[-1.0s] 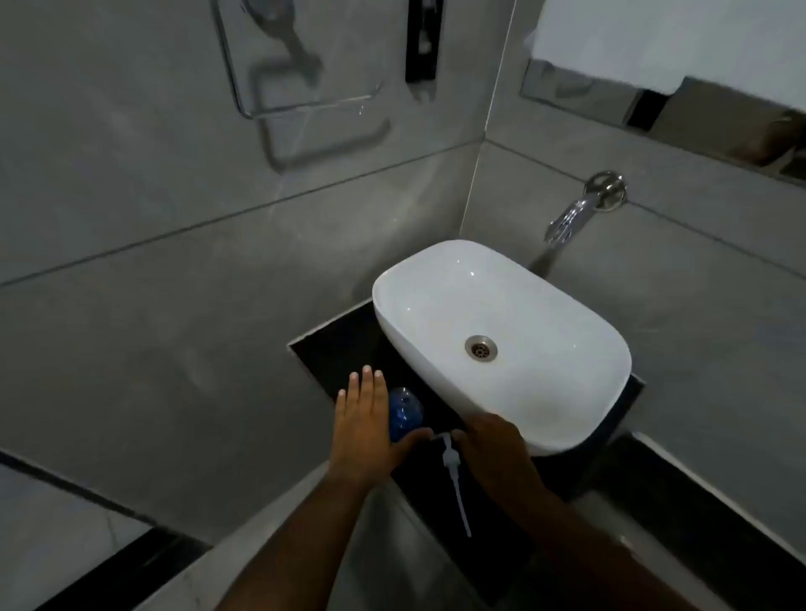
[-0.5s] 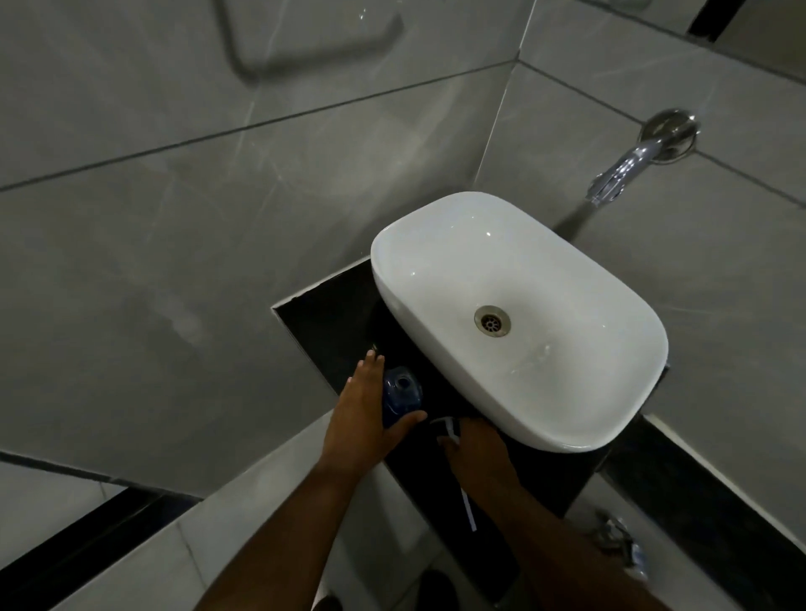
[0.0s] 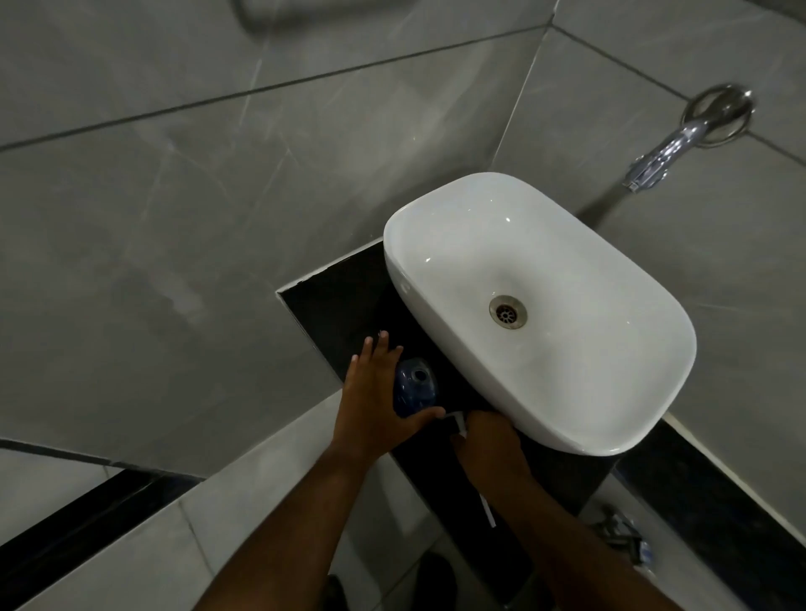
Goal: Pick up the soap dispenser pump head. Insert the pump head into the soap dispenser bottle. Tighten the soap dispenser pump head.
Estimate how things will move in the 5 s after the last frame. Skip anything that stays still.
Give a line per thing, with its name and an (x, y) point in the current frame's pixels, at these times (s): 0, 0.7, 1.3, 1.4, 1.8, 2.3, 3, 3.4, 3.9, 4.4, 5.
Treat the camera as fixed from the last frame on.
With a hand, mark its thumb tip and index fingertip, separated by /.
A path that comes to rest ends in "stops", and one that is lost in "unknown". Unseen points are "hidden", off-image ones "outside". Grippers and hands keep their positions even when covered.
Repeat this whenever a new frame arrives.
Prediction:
white soap pump head with tube: (461, 428) (473, 321) (430, 358) (428, 359) (420, 372) (410, 373) (415, 369) stops
right hand: (457, 429)/(456, 432) (466, 326)/(488, 289) (422, 366)/(431, 320) (421, 366)/(423, 326) (415, 376)/(403, 347) (401, 379)/(414, 371) (410, 384)/(418, 367) (407, 382)/(417, 367) (407, 389)/(421, 366) (410, 384)/(418, 370) (411, 388)/(419, 373)

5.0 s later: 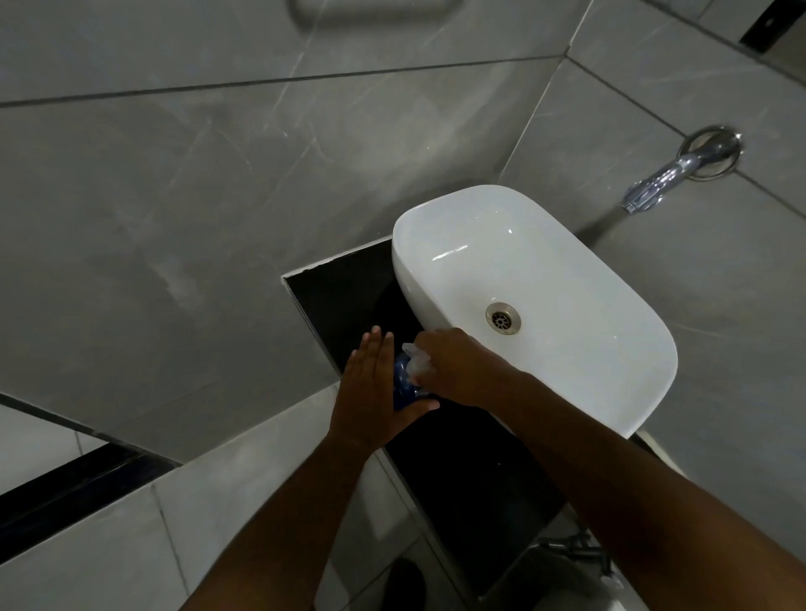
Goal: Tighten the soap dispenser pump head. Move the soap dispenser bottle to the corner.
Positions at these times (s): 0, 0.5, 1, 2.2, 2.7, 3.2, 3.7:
white soap pump head with tube: (417, 360) (418, 357) (419, 358) (418, 366) (417, 365) (419, 363) (349, 280)
blue soap dispenser bottle: (408, 379) (409, 380) (411, 379) (413, 379) (412, 379) (403, 379) (340, 302)
left hand: (435, 398)/(390, 335) (436, 396)/(391, 336) (441, 397)/(392, 327) (439, 393)/(400, 322) (439, 395)/(401, 325) (424, 399)/(406, 352) (354, 323)/(338, 295)
right hand: (408, 376)/(417, 362) (403, 376)/(420, 360) (415, 372)/(421, 361) (418, 364)/(410, 354) (419, 362)/(406, 356) (406, 391)/(411, 381) (343, 308)/(355, 306)

